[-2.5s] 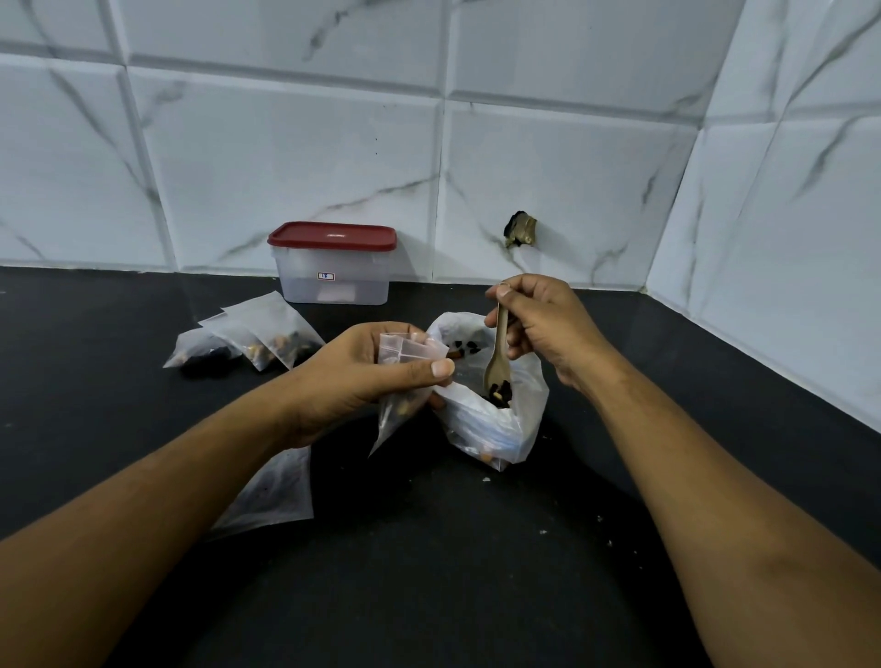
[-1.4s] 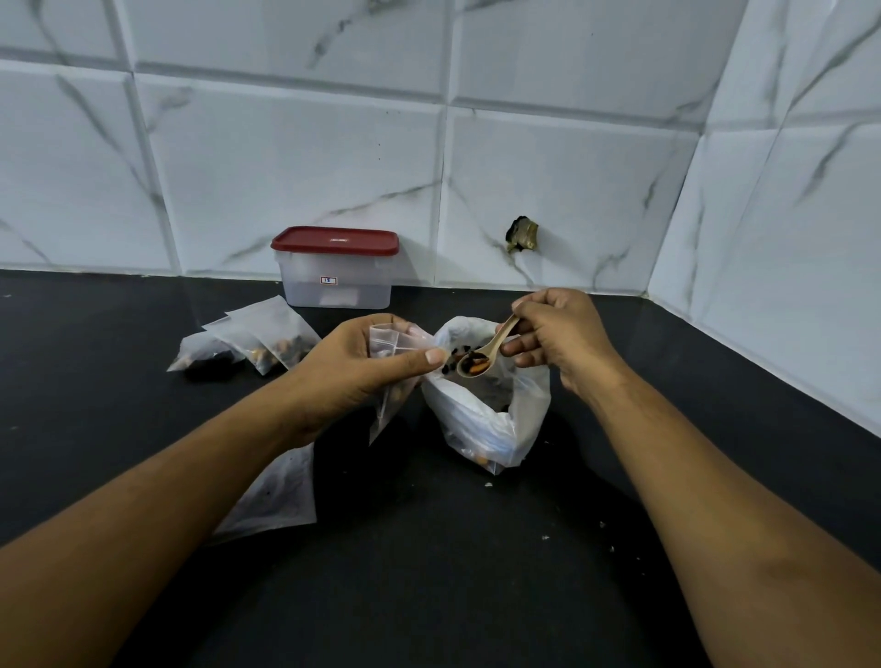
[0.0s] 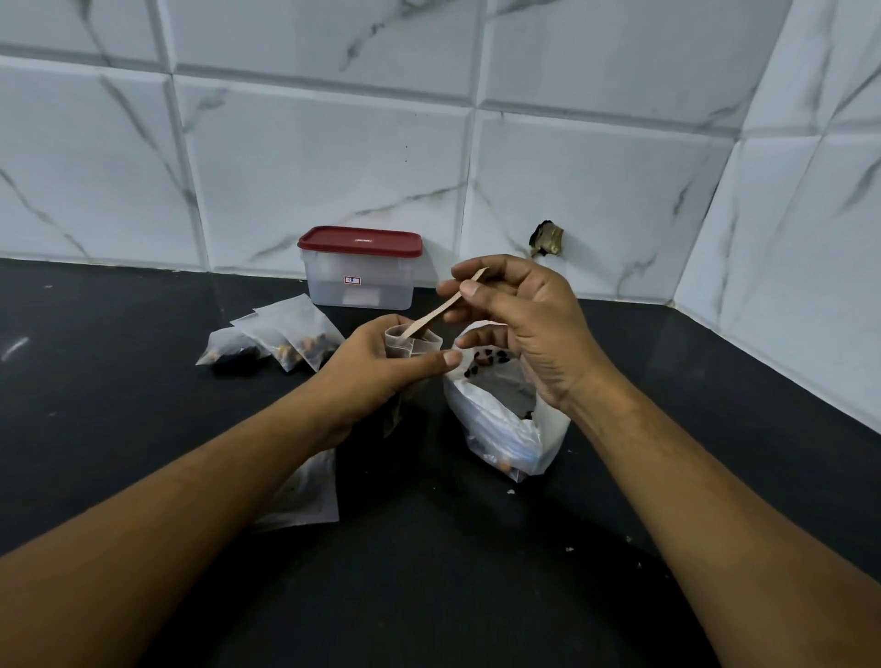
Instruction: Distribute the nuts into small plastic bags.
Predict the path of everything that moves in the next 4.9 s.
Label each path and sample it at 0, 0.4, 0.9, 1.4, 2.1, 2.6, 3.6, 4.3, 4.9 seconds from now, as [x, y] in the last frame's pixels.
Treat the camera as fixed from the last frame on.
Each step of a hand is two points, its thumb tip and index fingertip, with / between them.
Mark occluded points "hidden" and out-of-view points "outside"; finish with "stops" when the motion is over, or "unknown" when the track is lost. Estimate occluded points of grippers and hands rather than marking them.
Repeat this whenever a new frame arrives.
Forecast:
wooden spoon: [435, 313] [459, 295] [525, 339] [532, 364] [549, 326] stops
small clear zip bag: [409, 369] [407, 370] [406, 366] [402, 361] [409, 337] [415, 312] [398, 314] [418, 314] [414, 326]
left hand: [458, 358]/[441, 344] [456, 357]/[439, 332] [454, 347]/[433, 335] [456, 316]/[422, 311] [437, 293]/[440, 337] [389, 278]/[395, 286] [384, 274]/[388, 286] [397, 273]/[405, 274] [410, 293]/[415, 288]
right hand: [470, 293]/[459, 281] [503, 268]/[501, 269] [552, 293]/[548, 289] [542, 295]/[553, 283] [419, 341]/[422, 334] [437, 318]/[445, 312] [441, 300]/[445, 296] [460, 281]/[460, 280] [448, 303]/[448, 302]

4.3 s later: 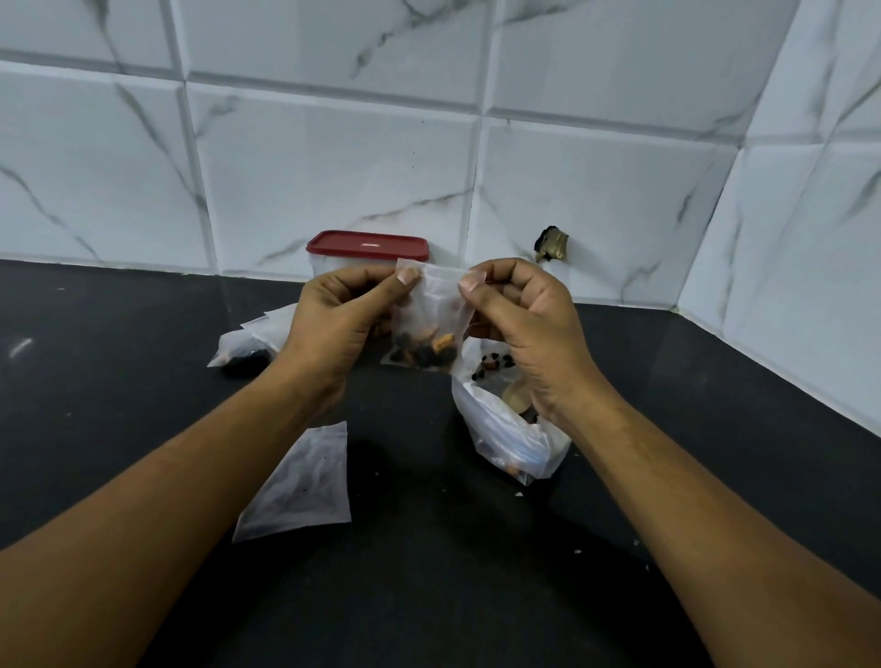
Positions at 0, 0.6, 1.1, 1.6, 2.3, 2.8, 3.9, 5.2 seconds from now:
small clear zip bag: [428, 318] [424, 330] [424, 333] [425, 345] [422, 345] [434, 338] [435, 341] [422, 337]
left hand: [408, 278]/[415, 279] [420, 298]/[425, 293] [420, 298]/[425, 294] [431, 311]/[434, 309] [430, 311]/[433, 309] [421, 305]/[423, 305] [430, 306]/[437, 305] [422, 304]/[425, 302]
right hand: [470, 287]/[469, 285] [457, 308]/[457, 307] [453, 308]/[454, 306] [450, 323]/[453, 314] [452, 317]/[454, 314] [458, 311]/[459, 308] [452, 315]/[452, 315] [447, 314]/[450, 313]

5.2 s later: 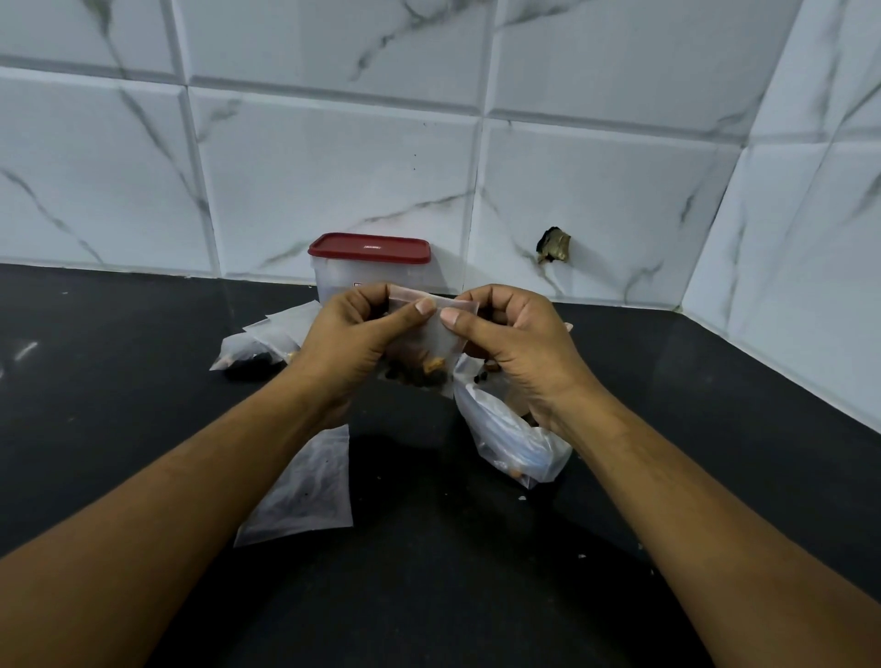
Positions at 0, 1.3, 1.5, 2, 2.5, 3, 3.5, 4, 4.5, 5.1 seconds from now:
small clear zip bag: [424, 340] [425, 333] [434, 346] [419, 336] [415, 340] [327, 346] [309, 355] [328, 377] stops
small clear zip bag: [304, 486] [304, 486] [304, 486] [304, 486] [304, 486] [304, 486] [304, 486] [326, 473] [407, 373] [412, 333]
left hand: [424, 307]/[427, 304] [411, 286]/[417, 301] [429, 299]/[436, 311] [404, 285]/[409, 294] [396, 305]/[411, 298] [333, 323]/[345, 297] [321, 336]/[317, 308] [333, 308]/[331, 292] [399, 312]/[387, 344] [393, 301]/[392, 297]
right hand: [449, 317]/[452, 316] [452, 307]/[457, 299] [449, 314]/[451, 313] [460, 313]/[459, 308] [477, 316]/[469, 301] [413, 340]/[407, 325] [336, 411]/[334, 383] [351, 425]/[348, 422] [425, 332]/[425, 312] [424, 328]/[420, 318]

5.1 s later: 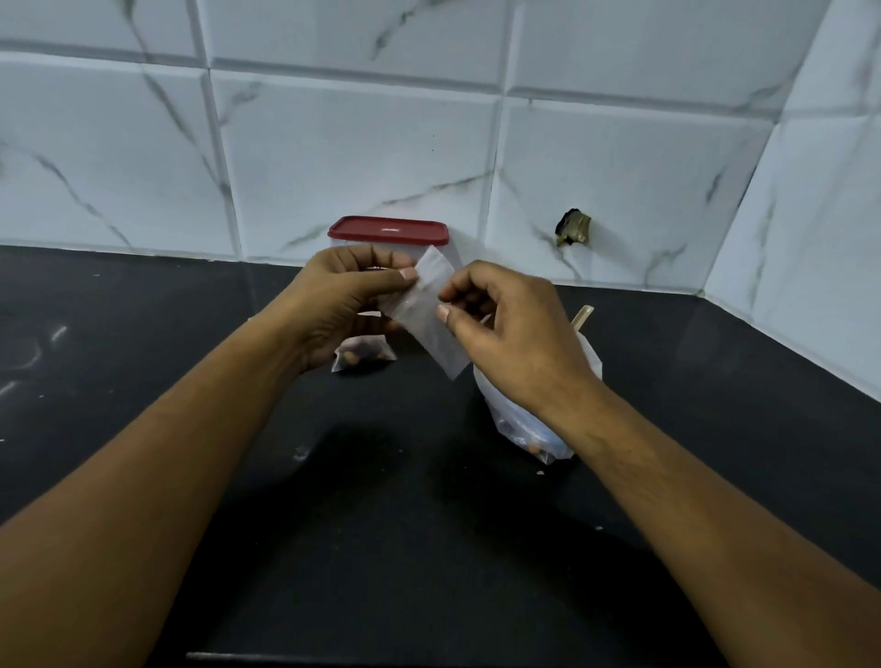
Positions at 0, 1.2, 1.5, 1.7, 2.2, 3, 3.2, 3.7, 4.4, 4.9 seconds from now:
small clear zip bag: [434, 311] [438, 322] [446, 320] [449, 318] [447, 325] [456, 313] [460, 317] [449, 326] [434, 347] [425, 326]
left hand: [414, 280]/[413, 277] [451, 294]/[444, 286] [457, 287]/[446, 286] [454, 292]/[444, 287] [456, 298]/[445, 289] [439, 308]/[449, 295] [443, 315]/[443, 293] [429, 298]/[435, 299] [436, 298]/[437, 284] [455, 272]/[467, 308]
right hand: [445, 307]/[441, 297] [457, 305]/[437, 297] [460, 303]/[450, 298] [460, 310]/[455, 306] [459, 317]/[463, 298] [488, 304]/[494, 297] [491, 310]/[487, 307] [461, 334]/[449, 323] [447, 361]/[441, 351] [460, 308]/[437, 313]

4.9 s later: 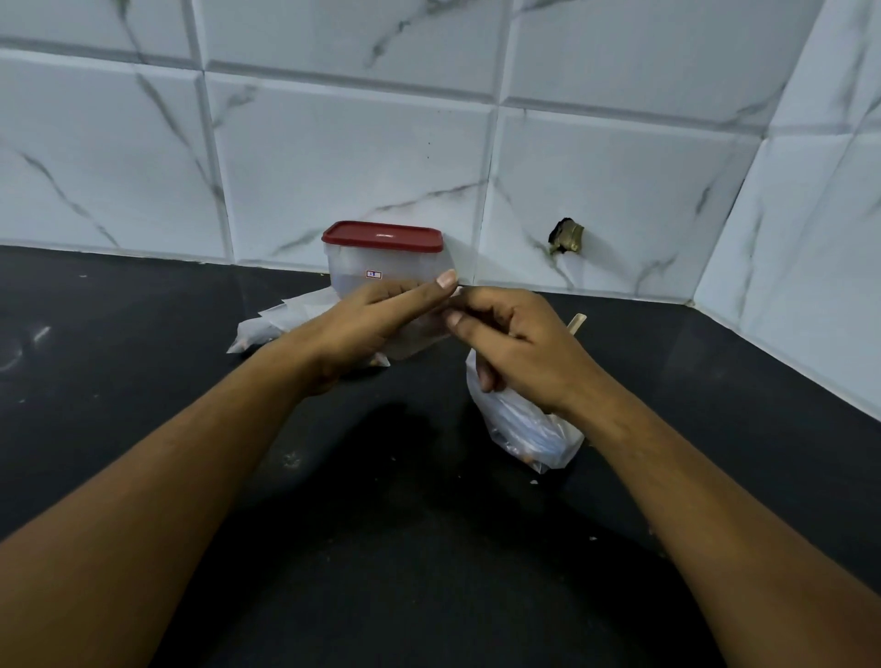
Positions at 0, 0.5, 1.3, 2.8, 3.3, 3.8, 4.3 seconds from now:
wooden spoon: [574, 325] [574, 325] [574, 325] [574, 325] [574, 325] [574, 325] [551, 359]
small clear zip bag: [420, 333] [417, 352] [410, 376] [425, 348] [416, 341] [419, 343] [427, 351]
left hand: [451, 280]/[461, 315] [454, 293]/[453, 348] [464, 310]/[463, 367] [445, 382]/[449, 358] [459, 342]/[450, 344] [459, 345]/[449, 348] [466, 349]/[462, 342]
right hand: [454, 316]/[432, 320] [449, 322]/[426, 326] [428, 346]/[415, 359] [450, 320]/[447, 356] [467, 277]/[427, 334] [484, 267]/[439, 341] [541, 264]/[531, 282]

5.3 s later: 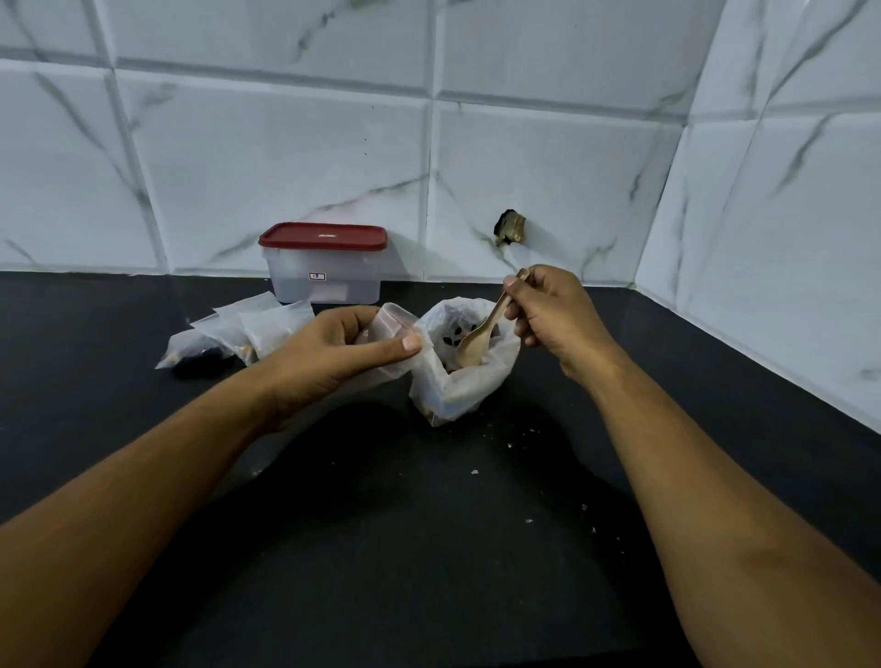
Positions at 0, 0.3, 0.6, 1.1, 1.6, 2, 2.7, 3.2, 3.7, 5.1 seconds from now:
wooden spoon: [490, 322] [487, 327] [482, 346] [477, 349] [489, 341] [487, 326] [470, 312] [429, 321] [402, 303] [474, 330]
small clear zip bag: [381, 346] [401, 383] [405, 383] [407, 385] [402, 378] [387, 352] [393, 353] [392, 352] [384, 344] [390, 349]
left hand: [413, 346]/[419, 341] [423, 391]/[435, 392] [423, 396]/[435, 394] [426, 398]/[441, 388] [425, 388]/[434, 384] [421, 359]/[415, 338] [432, 355]/[414, 332] [432, 356]/[418, 339] [421, 343]/[407, 327] [422, 352]/[419, 328]
right hand: [510, 277]/[506, 296] [506, 279]/[496, 302] [501, 309]/[488, 325] [492, 322]/[478, 332] [519, 318]/[504, 327] [529, 309]/[511, 314] [513, 294]/[499, 298] [443, 298]/[439, 308] [428, 288]/[418, 285] [496, 295]/[487, 315]

